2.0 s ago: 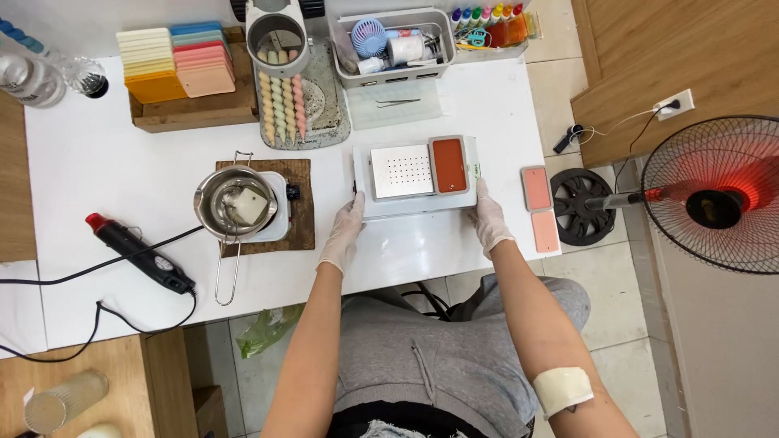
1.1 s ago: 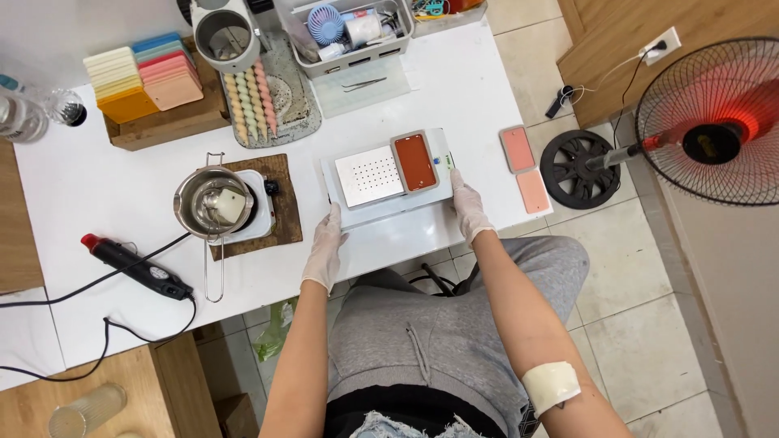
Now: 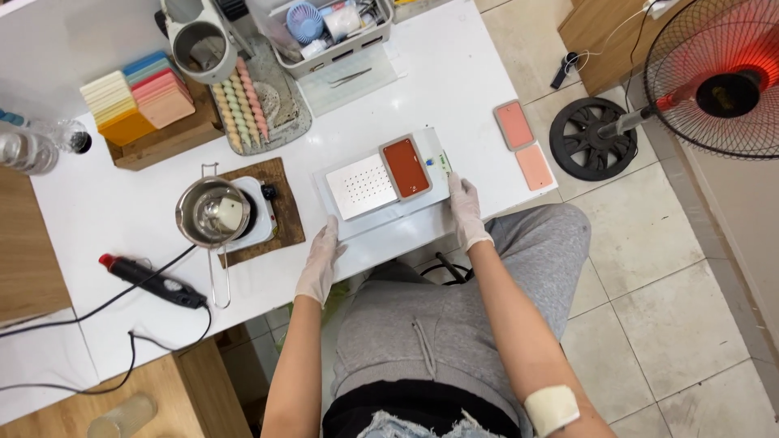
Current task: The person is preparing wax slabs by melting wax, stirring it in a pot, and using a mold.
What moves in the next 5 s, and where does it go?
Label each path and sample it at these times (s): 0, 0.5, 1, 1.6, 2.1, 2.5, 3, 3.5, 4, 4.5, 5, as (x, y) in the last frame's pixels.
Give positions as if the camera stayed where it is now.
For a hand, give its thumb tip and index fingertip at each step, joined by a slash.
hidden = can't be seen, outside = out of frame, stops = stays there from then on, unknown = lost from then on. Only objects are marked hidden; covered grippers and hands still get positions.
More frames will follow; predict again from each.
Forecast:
gray mold with red-brown wax: (405, 168) (405, 168) (402, 175) (402, 177) (404, 182) (404, 186) (399, 183) (391, 178) (384, 183) (381, 181) (387, 175)
left hand: (332, 218)/(328, 229) (318, 160)/(313, 147) (376, 140)/(382, 143) (378, 151)/(378, 154) (379, 170)/(376, 165) (377, 186)/(370, 184) (382, 207)/(372, 200) (400, 228)/(372, 206) (404, 238)/(377, 218) stops
right hand: (452, 176)/(458, 185) (432, 239)/(426, 225) (424, 219)/(426, 204) (433, 209)/(436, 196) (453, 201)/(450, 188) (454, 182)/(451, 171) (444, 155)/(437, 151) (419, 126)/(408, 134) (389, 116)/(383, 130) (377, 134)/(371, 133) (435, 162)/(430, 147)

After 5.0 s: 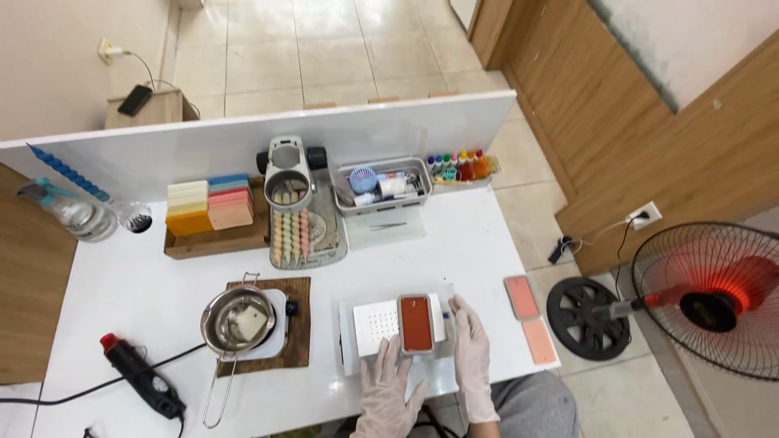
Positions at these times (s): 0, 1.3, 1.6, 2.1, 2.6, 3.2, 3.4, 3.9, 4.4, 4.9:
left hand: (425, 383)/(405, 355) (422, 388)/(400, 369) (419, 389)/(400, 366) (416, 393)/(402, 365) (411, 375)/(379, 322) (428, 355)/(394, 294) (429, 353)/(402, 295) (432, 345)/(401, 293) (432, 343)/(401, 293) (432, 345)/(395, 290)
right hand: (462, 314)/(458, 300) (451, 313)/(446, 303) (446, 313)/(442, 301) (446, 309)/(441, 297) (449, 316)/(445, 303) (450, 316)/(446, 302) (451, 315)/(446, 303) stops

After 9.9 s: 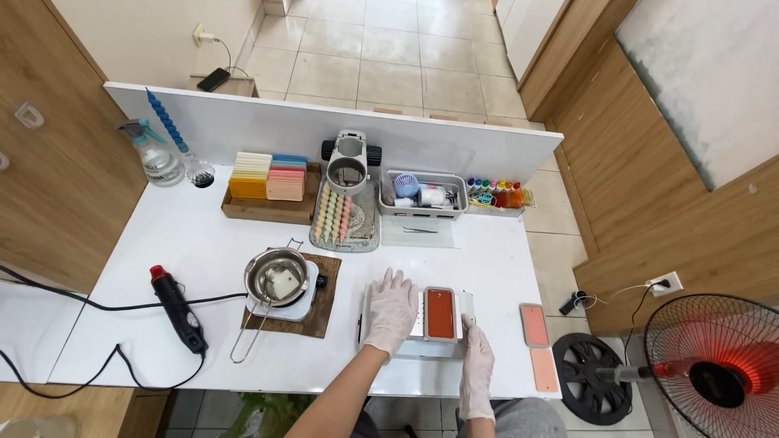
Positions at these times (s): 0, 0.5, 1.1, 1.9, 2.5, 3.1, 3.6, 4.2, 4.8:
left hand: (414, 292)/(406, 285) (414, 291)/(406, 281) (415, 291)/(406, 274) (419, 295)/(405, 268) (422, 299)/(410, 273) (419, 298)/(410, 274) (418, 270)/(419, 273) (445, 263)/(446, 279) (446, 266)/(448, 284)
right hand: (474, 329)/(464, 320) (473, 329)/(463, 319) (473, 330)/(464, 320) (475, 330)/(468, 318) (478, 333)/(469, 323) (475, 332)/(466, 322) (473, 356)/(462, 351) (462, 347)/(444, 344) (469, 345)/(450, 342)

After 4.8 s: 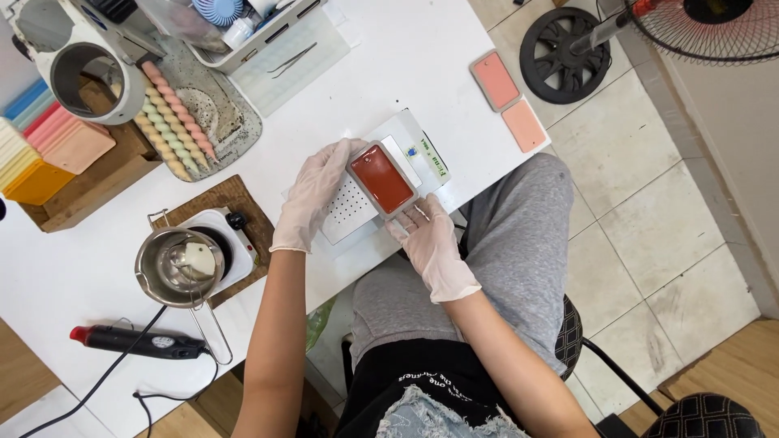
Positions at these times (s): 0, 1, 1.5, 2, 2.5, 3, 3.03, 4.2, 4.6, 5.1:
gray mold with red-brown wax: (382, 179) (386, 185) (400, 194) (417, 191) (459, 176) (480, 144) (481, 143) (472, 141) (471, 140) (460, 133)
left hand: (347, 140)/(368, 151) (357, 151)/(372, 152) (378, 160)/(385, 158) (395, 161)/(398, 163) (449, 133)/(440, 149) (483, 101)/(466, 118) (482, 99)/(466, 116) (471, 103)/(458, 118) (451, 105)/(445, 118) (442, 99)/(434, 123)
right hand: (433, 196)/(411, 195) (432, 198)/(410, 197) (439, 199)/(415, 194) (452, 198)/(426, 189) (489, 187)/(460, 177) (505, 155)/(480, 148) (504, 153)/(480, 147) (501, 154)/(484, 163) (496, 170)/(485, 171) (483, 157)/(470, 158)

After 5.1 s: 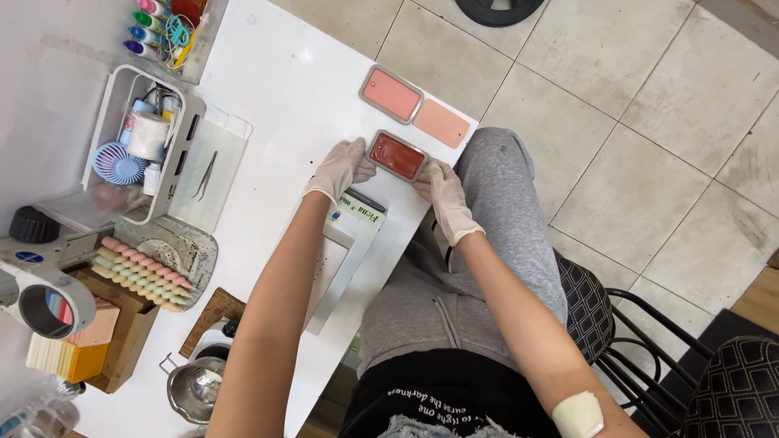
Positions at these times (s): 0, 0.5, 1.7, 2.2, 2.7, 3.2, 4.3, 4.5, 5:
gray mold with red-brown wax: (397, 156) (379, 134) (376, 133) stops
left hand: (360, 139)/(368, 159) (343, 119)/(350, 136) (339, 112)/(349, 126) (347, 82)/(353, 101) (352, 80)/(360, 98) (353, 79)/(361, 98) (371, 147)/(356, 138) (372, 219)/(342, 191) (305, 265)/(269, 253)
right hand: (433, 163)/(426, 162) (415, 140)/(407, 142) (412, 151)/(407, 142) (416, 152)/(409, 142) (417, 147)/(408, 137) (416, 148)/(408, 137) (412, 156)/(407, 144) (406, 171)/(401, 158) (390, 215)/(385, 192)

